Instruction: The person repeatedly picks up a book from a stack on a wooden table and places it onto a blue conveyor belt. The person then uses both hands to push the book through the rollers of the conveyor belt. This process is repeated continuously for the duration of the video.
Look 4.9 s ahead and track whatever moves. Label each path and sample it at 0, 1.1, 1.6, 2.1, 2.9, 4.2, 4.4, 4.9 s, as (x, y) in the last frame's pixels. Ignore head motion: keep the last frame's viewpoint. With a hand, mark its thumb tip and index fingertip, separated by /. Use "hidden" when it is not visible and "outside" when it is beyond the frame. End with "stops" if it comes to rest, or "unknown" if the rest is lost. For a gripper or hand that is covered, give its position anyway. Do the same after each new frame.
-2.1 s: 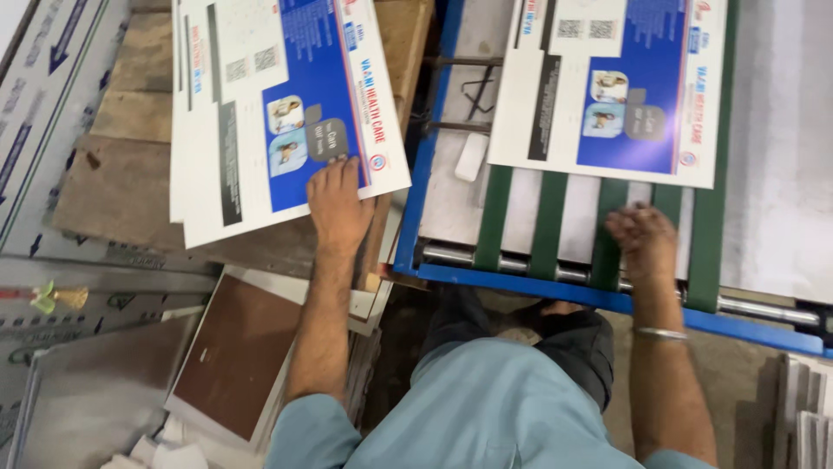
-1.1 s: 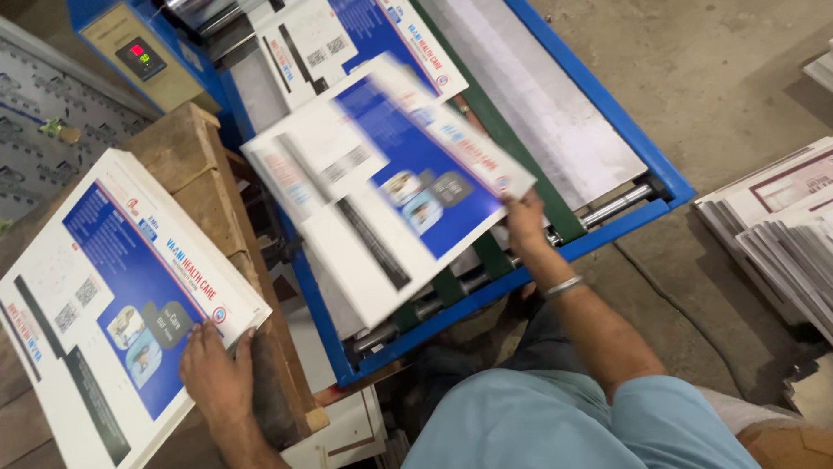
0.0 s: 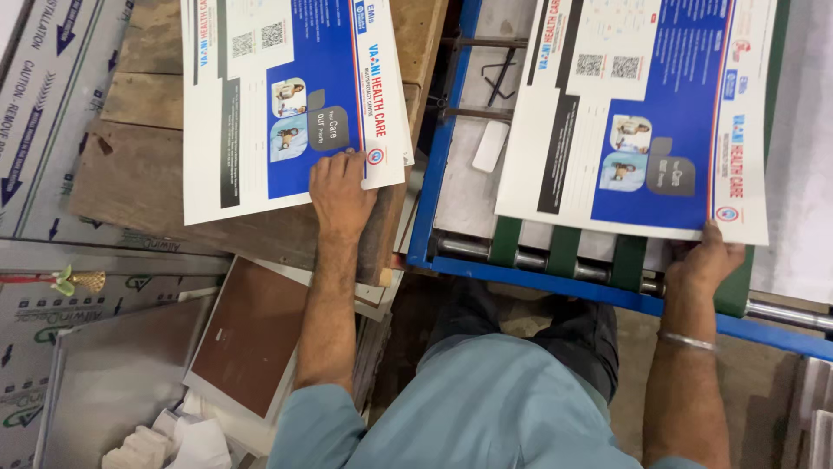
printed health care sheet: (644, 98) (641, 42) (641, 42) (641, 42) hidden hidden hidden hidden
printed health care sheet: (289, 85) (434, 107) (647, 110) (624, 160) (630, 94) (611, 56) stops
printed health care sheet: hidden (208, 142) (208, 142) (208, 142) (208, 142) (576, 130) (622, 126) (611, 164)
left hand: (376, 173)/(364, 155) (512, 245)/(502, 194) (377, 160)/(370, 138) (382, 173)/(369, 143) (380, 175)/(369, 148) (386, 154)/(374, 125) (379, 157)/(374, 135) (389, 165)/(375, 139)
right hand: (710, 218)/(719, 204) (553, 208)/(555, 185) (734, 218)/(748, 199) (699, 290)/(711, 276) (697, 218)/(687, 212) (728, 221)/(738, 199) (749, 233)/(758, 219) (713, 293)/(724, 277)

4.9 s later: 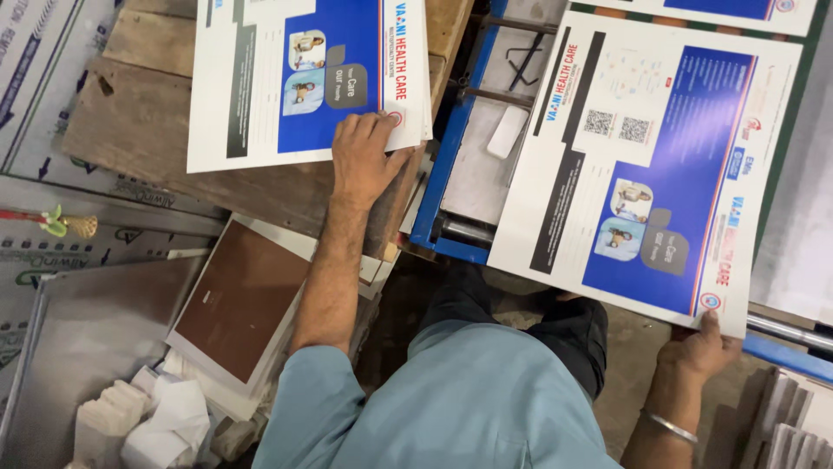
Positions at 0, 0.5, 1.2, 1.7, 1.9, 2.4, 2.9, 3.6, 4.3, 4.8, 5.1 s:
printed health care sheet: (644, 169) (666, 116) (709, 76) (709, 76) (709, 76) (709, 76) hidden hidden hidden hidden hidden
printed health care sheet: (308, 65) (308, 65) (295, 67) (462, 100) (566, 127) (647, 179) (653, 142) (668, 74) (668, 74) hidden hidden
printed health care sheet: hidden hidden hidden (308, 68) (308, 68) (308, 68) (308, 68) (308, 68) (440, 105) (654, 140) (643, 181)
left hand: (407, 148)/(396, 120) (414, 153)/(393, 119) (362, 122)/(359, 103) (515, 240)/(516, 185) (448, 175)/(433, 129) (402, 144)/(404, 120) (403, 141)/(397, 113) (402, 146)/(393, 112) (526, 253)/(526, 198) (413, 137)/(400, 103) (417, 134)/(400, 104)
right hand: (713, 310)/(725, 295) (720, 242)/(733, 228) (638, 238)/(631, 227) (582, 215)/(578, 200) (680, 230)/(690, 217) (724, 313)/(737, 302) (729, 277)/(733, 266) (697, 257)/(698, 251) (561, 213)/(559, 187) (763, 253)/(774, 243) (732, 301)/(744, 288)

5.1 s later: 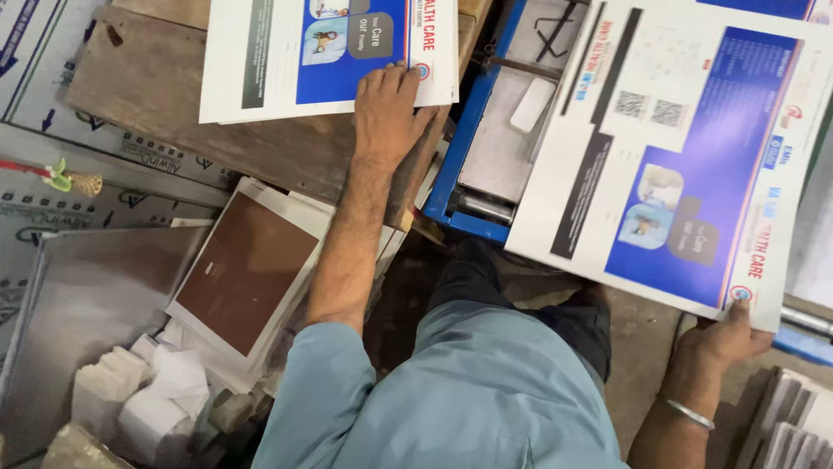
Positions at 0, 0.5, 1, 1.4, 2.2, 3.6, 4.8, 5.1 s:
printed health care sheet: (670, 156) (697, 134) (714, 75) (765, 40) (765, 40) hidden hidden hidden
printed health care sheet: (328, 46) (328, 46) (328, 46) (332, 13) (521, 66) (691, 94) (749, 38) hidden
printed health care sheet: hidden hidden hidden hidden (342, 15) (342, 15) (503, 64) (674, 94)
left hand: (432, 104)/(416, 71) (426, 95)/(420, 75) (433, 104)/(423, 79) (395, 93)/(394, 61) (531, 206)/(528, 152) (407, 111)/(411, 81) (546, 217)/(552, 152) (442, 109)/(423, 55)
right hand: (745, 290)/(758, 277) (749, 262)/(766, 253) (748, 221)/(742, 214) (711, 242)/(706, 233) (624, 186)/(627, 164) (756, 215)/(771, 201) (605, 189)/(612, 166) (751, 223)/(773, 216)

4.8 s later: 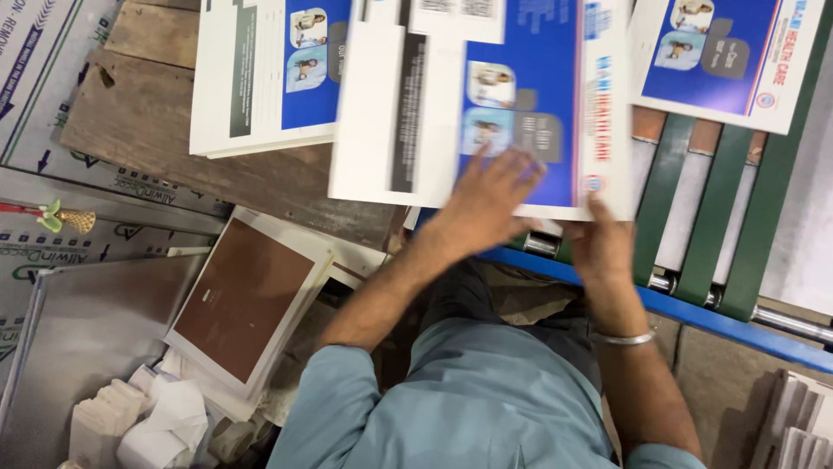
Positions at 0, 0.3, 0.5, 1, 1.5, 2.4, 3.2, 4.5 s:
printed health care sheet: (482, 85) (649, 106) (689, 119) (657, 163) (665, 111) (676, 65) hidden hidden
printed health care sheet: (267, 63) (267, 63) (267, 63) (267, 63) (267, 63) (355, 82) (682, 121) (669, 93)
left hand: (536, 227)/(538, 165) (432, 129)/(411, 78) (417, 122)/(411, 87) (426, 116)/(411, 91) (429, 125)/(402, 89) (432, 132)/(438, 101) (417, 119)/(400, 83) (415, 129)/(406, 100)
right hand: (592, 198)/(598, 176) (737, 226)/(758, 218) (764, 246)/(786, 236) (725, 302)/(740, 284) (736, 227)/(744, 214) (601, 216)/(587, 200) (752, 237)/(769, 221) (722, 217)/(713, 206)

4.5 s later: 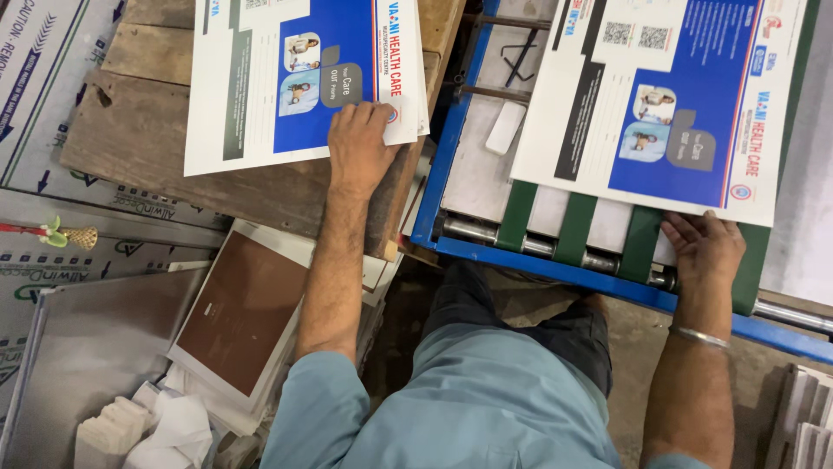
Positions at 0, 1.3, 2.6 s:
printed health care sheet: (653, 91) (768, 34) hidden
printed health care sheet: (302, 72) (631, 106) (659, 100)
left hand: (402, 138)/(390, 110) (404, 128)/(392, 92) (416, 127)/(389, 89)
right hand: (713, 211)/(704, 201) (728, 215)/(747, 196) (725, 238)/(726, 230)

